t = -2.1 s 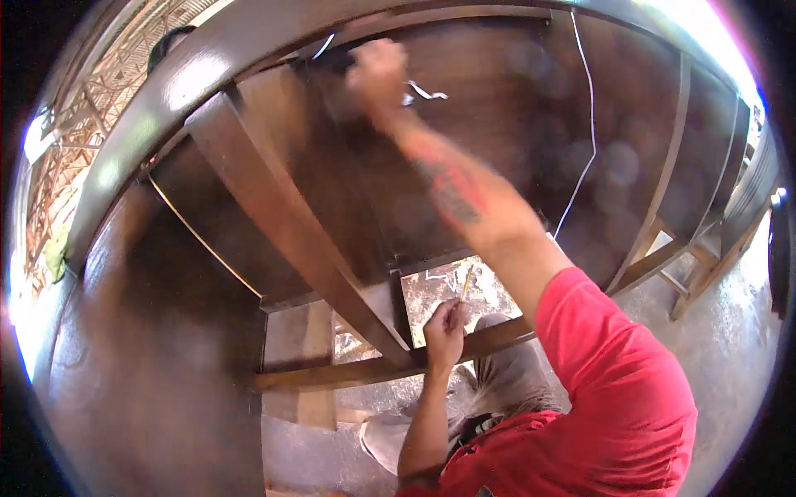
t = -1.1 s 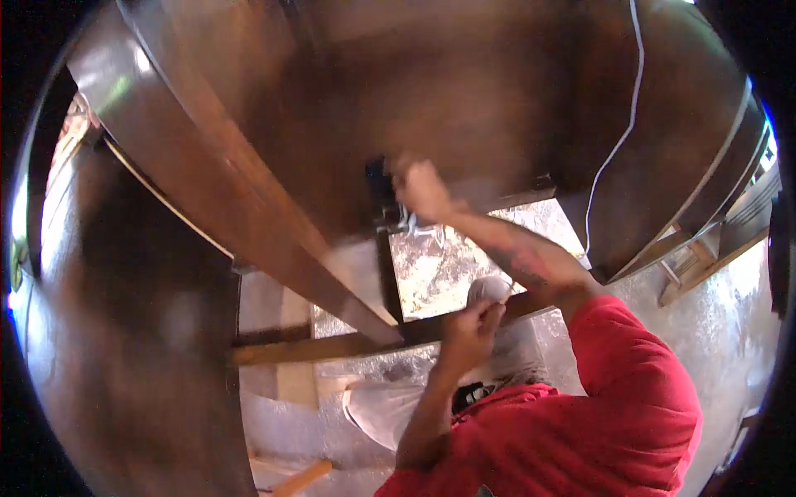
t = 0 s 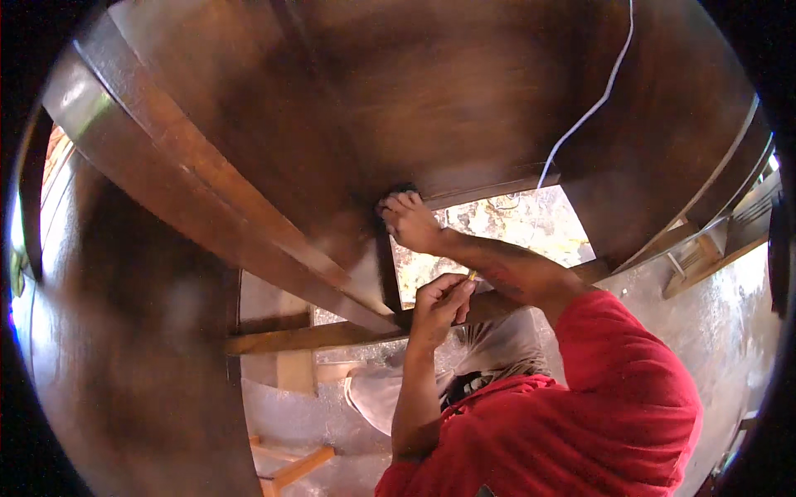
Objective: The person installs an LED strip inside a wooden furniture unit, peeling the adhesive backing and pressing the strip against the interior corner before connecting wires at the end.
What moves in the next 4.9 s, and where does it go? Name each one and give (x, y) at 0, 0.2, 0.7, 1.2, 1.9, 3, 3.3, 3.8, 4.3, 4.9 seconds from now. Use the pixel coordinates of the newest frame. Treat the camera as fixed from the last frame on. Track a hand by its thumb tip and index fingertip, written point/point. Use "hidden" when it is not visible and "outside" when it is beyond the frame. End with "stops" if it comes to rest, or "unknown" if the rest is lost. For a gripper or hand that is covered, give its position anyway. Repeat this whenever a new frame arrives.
dark wiping cloth: (398, 193) (388, 208) (386, 202) (390, 212) (424, 198) (539, 163) (372, 8) (365, 149) outside (290, 13)
yellow LED strip with white lead: (471, 275) (476, 267) (468, 275) (476, 304) (485, 293) (457, 273) (452, 274) (455, 274) (452, 278) (456, 273)
left hand: (467, 283)/(471, 284) (470, 277)/(475, 281) (465, 286)/(471, 291) (470, 320)/(472, 322) (481, 313)/(483, 315) (455, 292)/(458, 293) stops
right hand: (388, 225)/(382, 214) (393, 220)/(384, 210) (410, 217)/(410, 209) (402, 229)/(393, 216) (439, 210)/(424, 201) (533, 174)/(538, 175) (377, 9)/outside (370, 147)/(356, 133) outside outside

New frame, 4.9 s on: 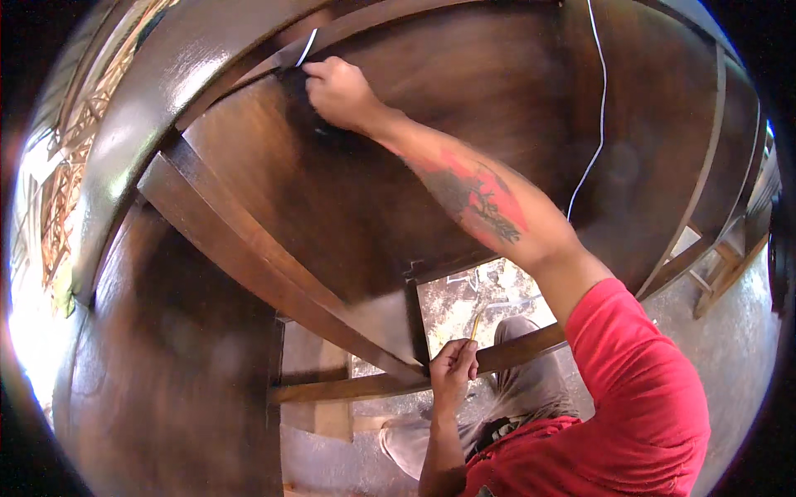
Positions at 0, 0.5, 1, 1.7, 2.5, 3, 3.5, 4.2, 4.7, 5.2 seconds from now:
dark wiping cloth: (311, 106) (322, 114) (385, 206) (435, 270) (481, 333) stops
yellow LED strip with white lead: (475, 327) (472, 327) (472, 326) (494, 314) (472, 345) (479, 354) (483, 359) (486, 361) stops
left hand: (472, 344)/(476, 347) (469, 347)/(471, 347) (470, 346)/(474, 345) (490, 332)/(491, 325) (449, 353)/(469, 348) (471, 365)/(474, 354) (476, 368)/(478, 357) (486, 372)/(479, 357) stops
right hand: (309, 82)/(301, 72) (326, 94)/(319, 84) (408, 210)/(385, 204) (499, 346)/(481, 329) (488, 347)/(476, 339) (490, 357)/(485, 359) (491, 357)/(487, 363) (492, 357)/(481, 362) (502, 361)/(494, 369) (495, 365)/(484, 354)

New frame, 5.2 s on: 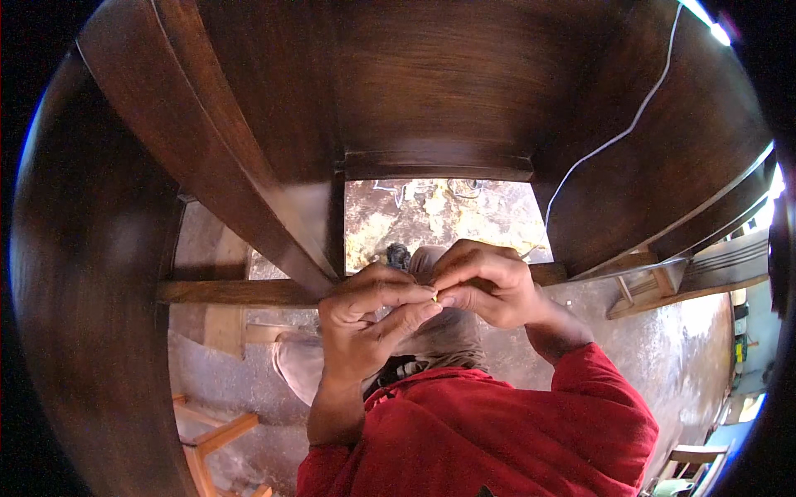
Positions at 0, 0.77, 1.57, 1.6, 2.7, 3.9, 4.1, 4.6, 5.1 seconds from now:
yellow LED strip with white lead: (435, 298) (440, 294) (447, 286) (447, 286) (501, 283) (500, 290) (500, 292) (499, 290) (484, 279)
left hand: (433, 307)/(426, 293) (432, 306)/(433, 287) (432, 294)/(428, 278) (431, 288)/(426, 272) (479, 286)/(500, 273) (472, 294)/(504, 278) (468, 293)/(506, 277) (461, 295)/(501, 277) (478, 286)/(482, 265)
right hand: (442, 303)/(433, 286) (446, 303)/(442, 289) (455, 297)/(450, 288) (459, 292)/(452, 286) (508, 298)/(509, 286) (508, 301)/(507, 289) (508, 303)/(507, 291) (505, 302)/(508, 291) (495, 291)/(498, 279)

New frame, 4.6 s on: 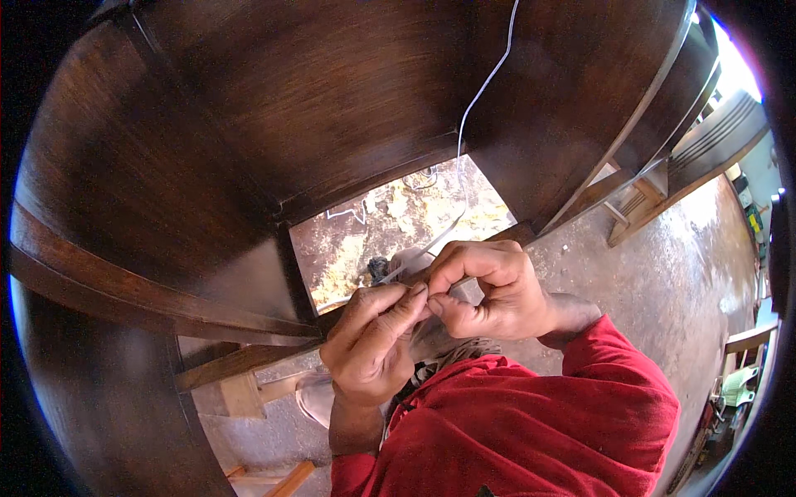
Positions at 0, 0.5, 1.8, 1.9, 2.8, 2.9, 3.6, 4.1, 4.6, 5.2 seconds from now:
yellow LED strip with white lead: (428, 296) (409, 291) (405, 287) (408, 290) (406, 296) (404, 295) (415, 291) (402, 288) (411, 276) (402, 286)
left hand: (398, 311)/(419, 285) (408, 298)/(404, 277) (401, 292)/(400, 275) (409, 295)/(402, 275) (403, 299)/(398, 281) (399, 298)/(398, 282) (409, 298)/(410, 284) (401, 293)/(395, 275) (402, 294)/(406, 272) (399, 289)/(395, 272)
right hand: (439, 306)/(436, 294) (424, 298)/(420, 287) (419, 294)/(416, 287) (421, 294)/(417, 288) (423, 299)/(415, 293) (425, 301)/(414, 291) (432, 299)/(422, 287) (420, 296)/(412, 287) (426, 296)/(426, 285) (422, 294)/(416, 283)

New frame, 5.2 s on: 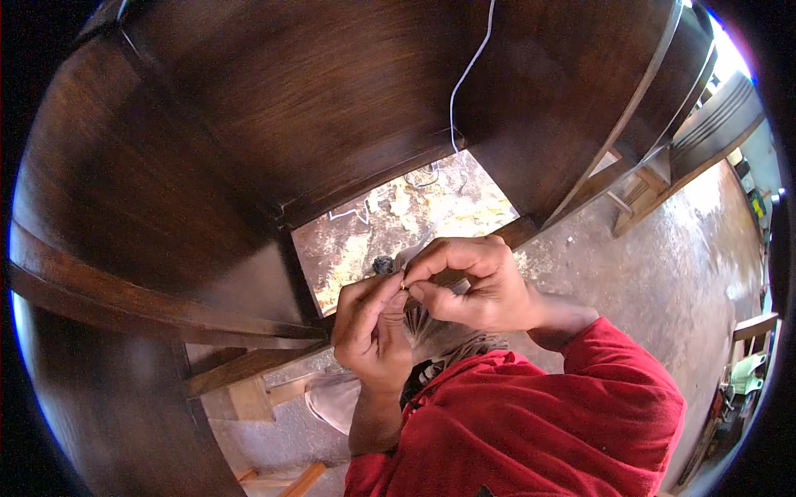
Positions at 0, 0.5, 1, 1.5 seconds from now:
yellow LED strip with white lead: (403, 286) (412, 275) (414, 274) (402, 290)

